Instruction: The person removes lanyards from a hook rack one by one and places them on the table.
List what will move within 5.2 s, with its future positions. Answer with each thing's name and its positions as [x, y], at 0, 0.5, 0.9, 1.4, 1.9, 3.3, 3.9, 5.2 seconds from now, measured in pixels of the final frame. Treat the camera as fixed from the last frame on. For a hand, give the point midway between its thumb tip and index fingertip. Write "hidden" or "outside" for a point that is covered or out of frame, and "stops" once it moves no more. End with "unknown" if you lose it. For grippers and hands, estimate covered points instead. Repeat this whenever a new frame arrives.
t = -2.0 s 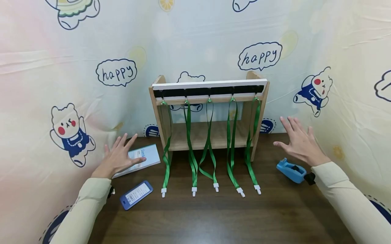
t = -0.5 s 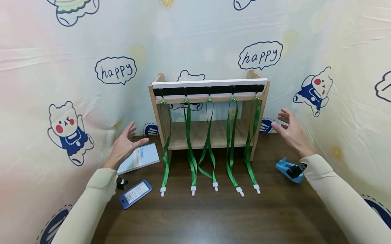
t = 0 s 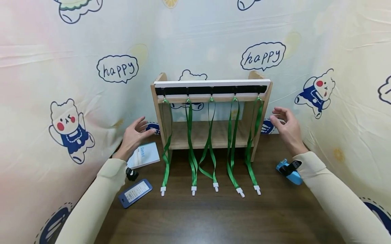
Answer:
green lanyard with white clip: [249, 143] [249, 143] [249, 143] [250, 144] [250, 143] [247, 144] [249, 144] [259, 146]
left hand: [143, 122] [154, 121] stops
right hand: [267, 111] [259, 104] [255, 101] [253, 99] [252, 98] [252, 102] [253, 102] [270, 103]

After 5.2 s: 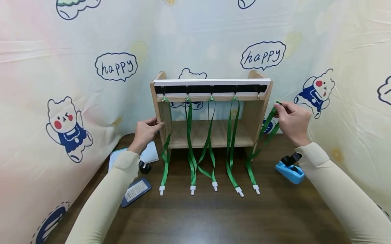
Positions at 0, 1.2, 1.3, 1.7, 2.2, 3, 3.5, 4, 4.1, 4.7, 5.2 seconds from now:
green lanyard with white clip: [258, 146] [269, 170] [269, 170] [267, 174] [264, 175] [260, 175] stops
right hand: [270, 103] [265, 145] [264, 147] [260, 152] [257, 156] [258, 159] [260, 157] [262, 149] [264, 146] [268, 130] [269, 115]

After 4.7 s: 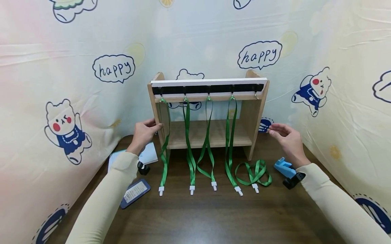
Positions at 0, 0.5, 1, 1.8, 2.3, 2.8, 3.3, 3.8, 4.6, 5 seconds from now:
right hand: [265, 128] [266, 114] [261, 103] [238, 98] [229, 99] [224, 101] [219, 102] [220, 100] [221, 102] [223, 102]

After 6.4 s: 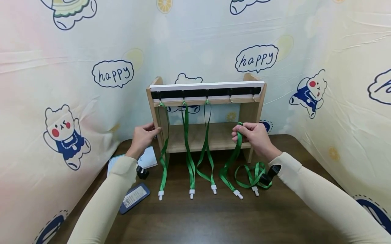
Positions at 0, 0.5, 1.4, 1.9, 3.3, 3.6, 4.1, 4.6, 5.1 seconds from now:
green lanyard with white clip: [232, 159] [240, 169] [232, 177] [230, 178] stops
right hand: [229, 128] [230, 142] [224, 156] [223, 159] [226, 148] [230, 138] [234, 120] [221, 107] [210, 106]

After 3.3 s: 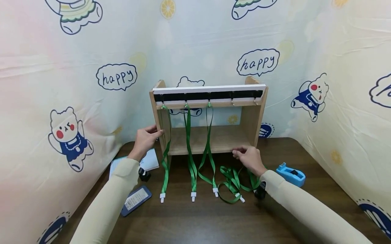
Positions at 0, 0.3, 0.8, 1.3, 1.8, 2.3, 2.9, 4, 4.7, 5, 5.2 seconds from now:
right hand: [228, 151] [232, 140] [235, 122] [223, 109] [212, 109] [205, 111] [197, 111] [199, 108] [199, 111] [202, 115] [205, 118]

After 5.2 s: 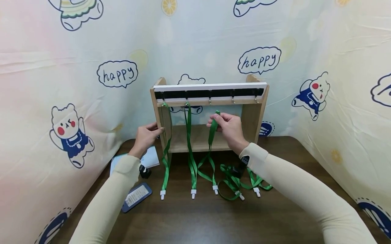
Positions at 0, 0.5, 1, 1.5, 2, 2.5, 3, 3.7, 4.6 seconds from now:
green lanyard with white clip: [210, 152] [213, 159] [217, 171] [217, 174] [212, 177] [209, 178] stops
right hand: [206, 116] [212, 129] [211, 146] [207, 149] [201, 157] [198, 158] [197, 159] [197, 157] [200, 118]

